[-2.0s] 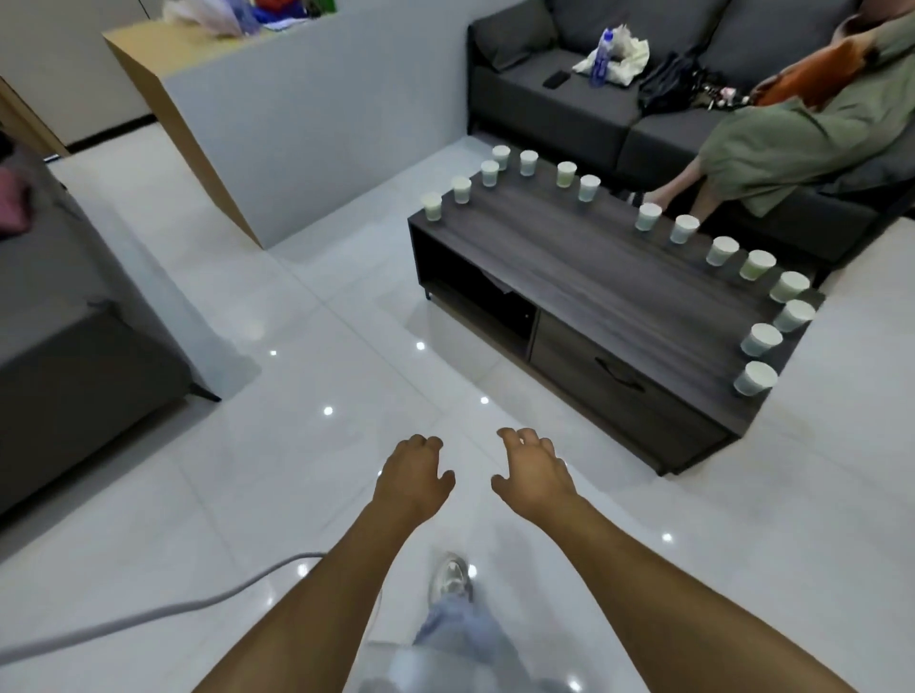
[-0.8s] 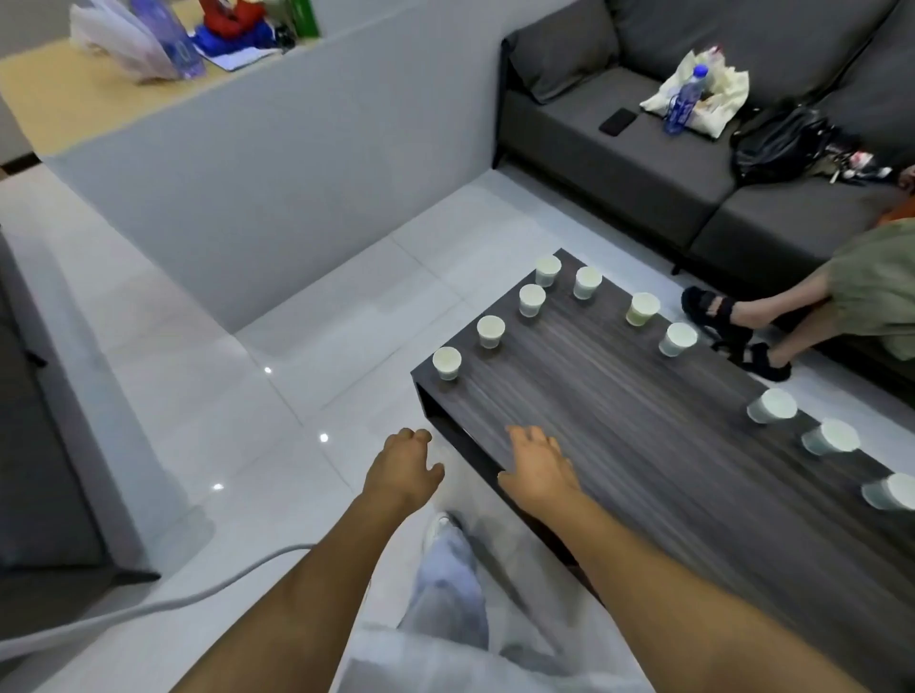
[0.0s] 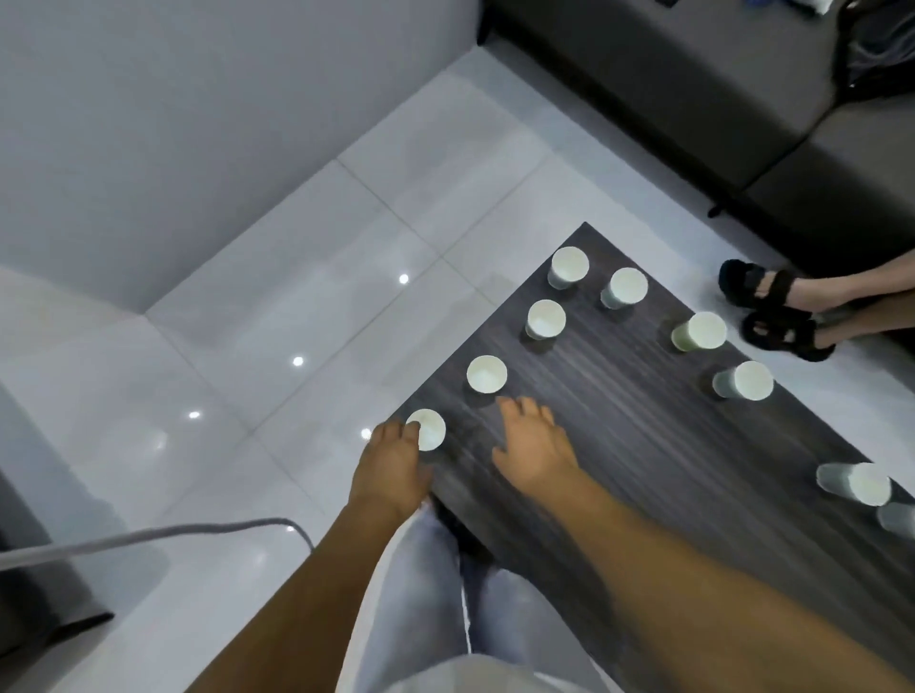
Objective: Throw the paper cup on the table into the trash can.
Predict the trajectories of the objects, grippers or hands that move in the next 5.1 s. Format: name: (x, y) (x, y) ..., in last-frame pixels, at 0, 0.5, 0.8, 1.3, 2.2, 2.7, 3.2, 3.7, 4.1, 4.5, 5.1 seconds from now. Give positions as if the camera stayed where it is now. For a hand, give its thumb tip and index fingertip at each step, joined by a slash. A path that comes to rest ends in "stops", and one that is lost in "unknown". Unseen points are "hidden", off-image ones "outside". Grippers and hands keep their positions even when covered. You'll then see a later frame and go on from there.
white and blue paper cup: (426, 430) (433, 429) (437, 438) (465, 441) outside outside hidden hidden hidden hidden hidden
white and blue paper cup: (486, 376) (480, 376) (482, 410) (510, 443) outside outside hidden hidden hidden hidden hidden
left hand: (428, 459)/(418, 418) (454, 445)/(438, 399) (445, 454)/(445, 411) (464, 456)/(477, 416) outside outside unknown
right hand: (496, 441)/(503, 395) (469, 401)/(471, 354) (478, 423)/(474, 389) (503, 455)/(513, 413) outside outside unknown

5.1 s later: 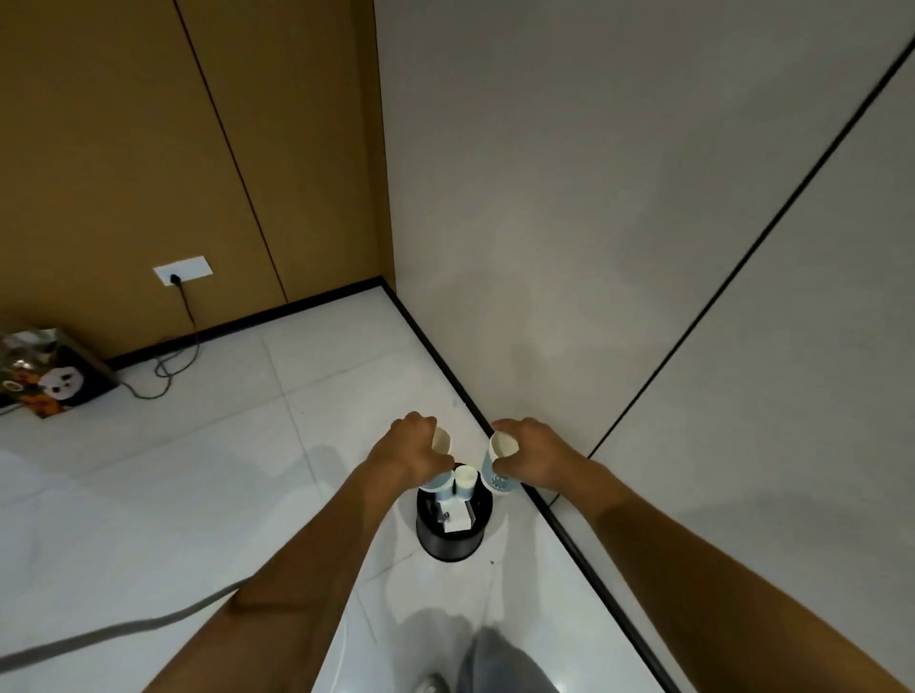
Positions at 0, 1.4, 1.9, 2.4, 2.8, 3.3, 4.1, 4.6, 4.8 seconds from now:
white and blue paper cup: (500, 463) (462, 463) (461, 475) (451, 483) stops
left hand: (453, 454)/(432, 435) (453, 466)/(441, 449) (457, 477)/(445, 460) (427, 450)/(414, 434) (385, 457)/(361, 449) outside unknown
right hand: (494, 466)/(494, 423) (460, 462)/(463, 447) (453, 480)/(457, 459) (438, 447)/(439, 430) (401, 437)/(385, 420) outside unknown

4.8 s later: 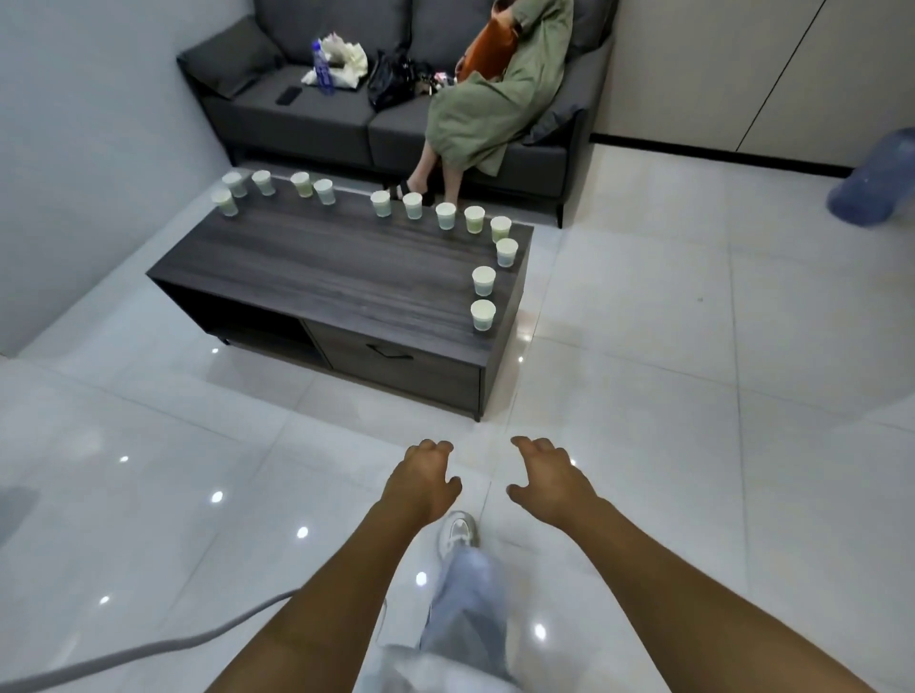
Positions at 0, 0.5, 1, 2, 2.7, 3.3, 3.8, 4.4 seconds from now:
white and blue paper cup: (483, 314) (483, 314) (483, 314) (480, 313) (455, 284) (489, 371) outside outside
white and blue paper cup: (483, 280) (483, 280) (483, 280) (481, 289) (469, 257) (465, 317) outside outside
left hand: (456, 472)/(447, 440) (466, 322)/(461, 306) (495, 265)/(484, 264) (488, 312)/(476, 303) (466, 278)/(441, 277) (492, 353)/(461, 376) outside outside
right hand: (509, 483)/(515, 435) (501, 321)/(508, 296) (522, 248)/(517, 235) (483, 292)/(469, 283) (472, 256)/(451, 250) (475, 316)/(434, 329) outside outside

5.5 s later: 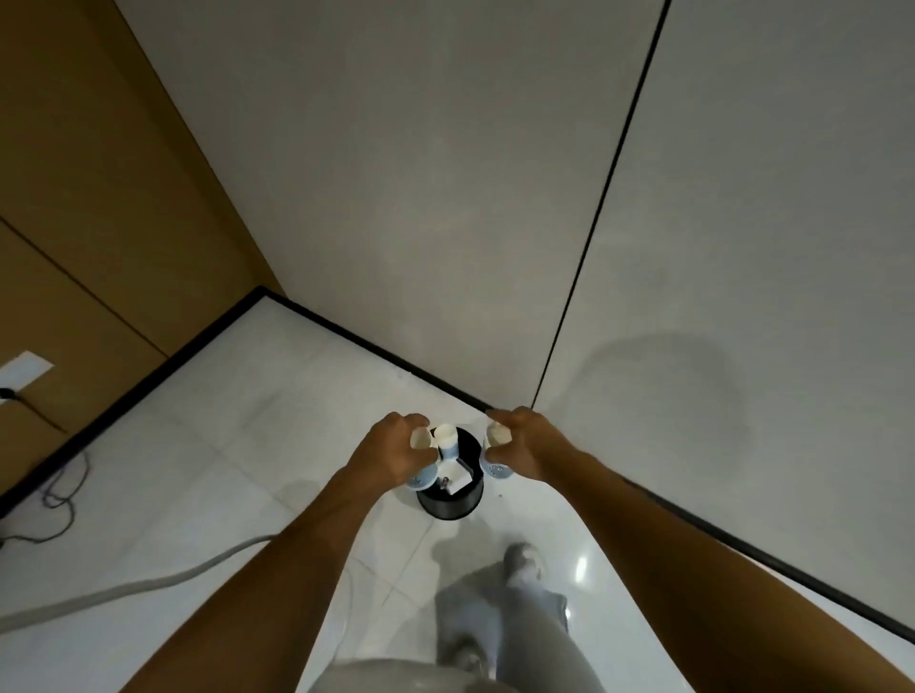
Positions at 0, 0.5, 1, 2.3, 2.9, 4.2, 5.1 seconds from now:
white and blue paper cup: (422, 457) (413, 363) (410, 402) (424, 435) hidden hidden hidden
white and blue paper cup: (497, 450) (474, 341) (448, 388) (441, 430) hidden hidden hidden
left hand: (435, 450)/(428, 424) (426, 364)/(411, 352) (420, 401)/(406, 392) (432, 442)/(414, 429) (380, 404)/(357, 400) outside unknown
right hand: (488, 451)/(489, 408) (469, 348)/(465, 326) (445, 394)/(440, 379) (442, 444)/(430, 420) (392, 404)/(367, 387) outside unknown

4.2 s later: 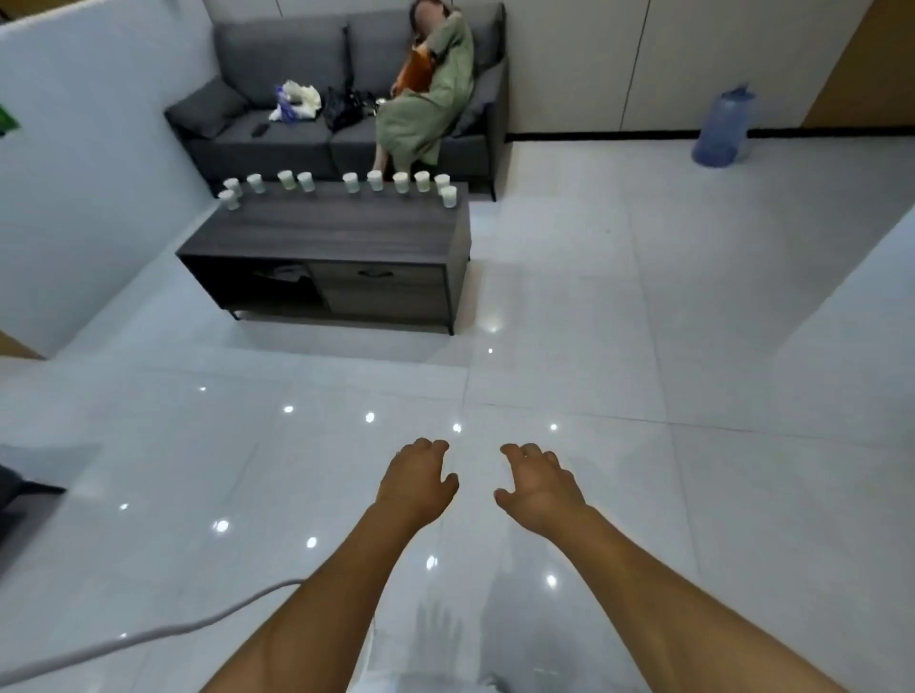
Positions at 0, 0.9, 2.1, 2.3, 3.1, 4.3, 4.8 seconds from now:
left hand: (455, 470)/(444, 440) (326, 297)/(315, 293) (139, 206)/(132, 209) (115, 206)/(110, 209) (85, 172)/(88, 173) (174, 140)/(188, 141) (216, 164)/(230, 164)
right hand: (496, 486)/(504, 443) (357, 299)/(358, 283) (170, 200)/(172, 195) (145, 200)/(151, 196) (109, 174)/(121, 171) (170, 151)/(186, 155) (214, 173)/(230, 176)

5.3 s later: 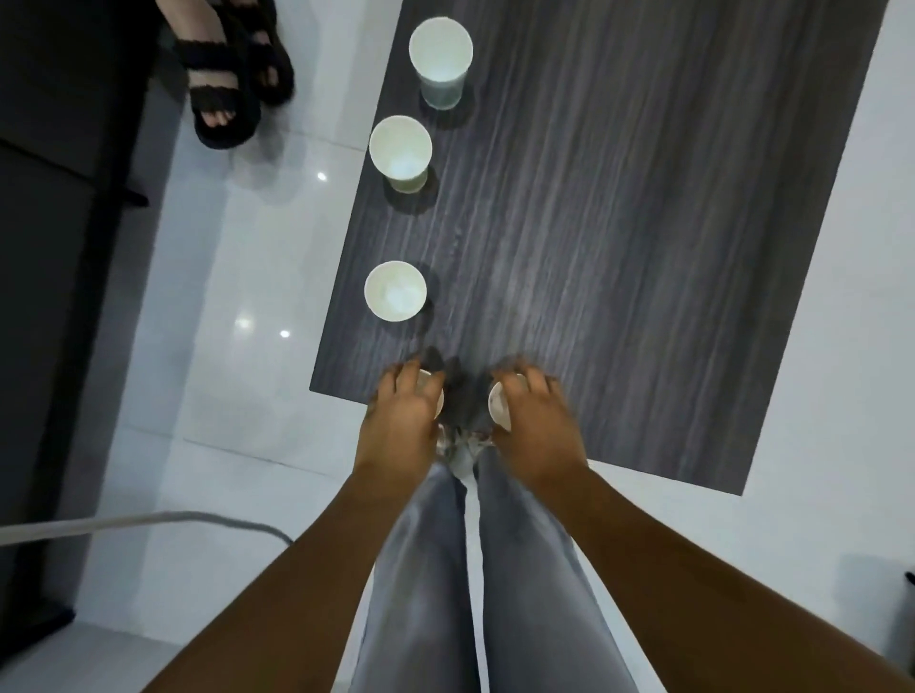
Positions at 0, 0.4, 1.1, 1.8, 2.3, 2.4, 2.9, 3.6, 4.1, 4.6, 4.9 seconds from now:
white and blue paper cup: (426, 396) (482, 423) outside outside outside outside outside outside outside outside outside
white and blue paper cup: (505, 404) (575, 443) outside outside outside outside outside outside outside outside outside
left hand: (437, 415)/(440, 363) (496, 454)/(508, 389) outside outside outside outside outside outside outside outside outside
right hand: (488, 421)/(495, 365) (555, 462)/(592, 396) outside outside outside outside outside outside outside outside outside

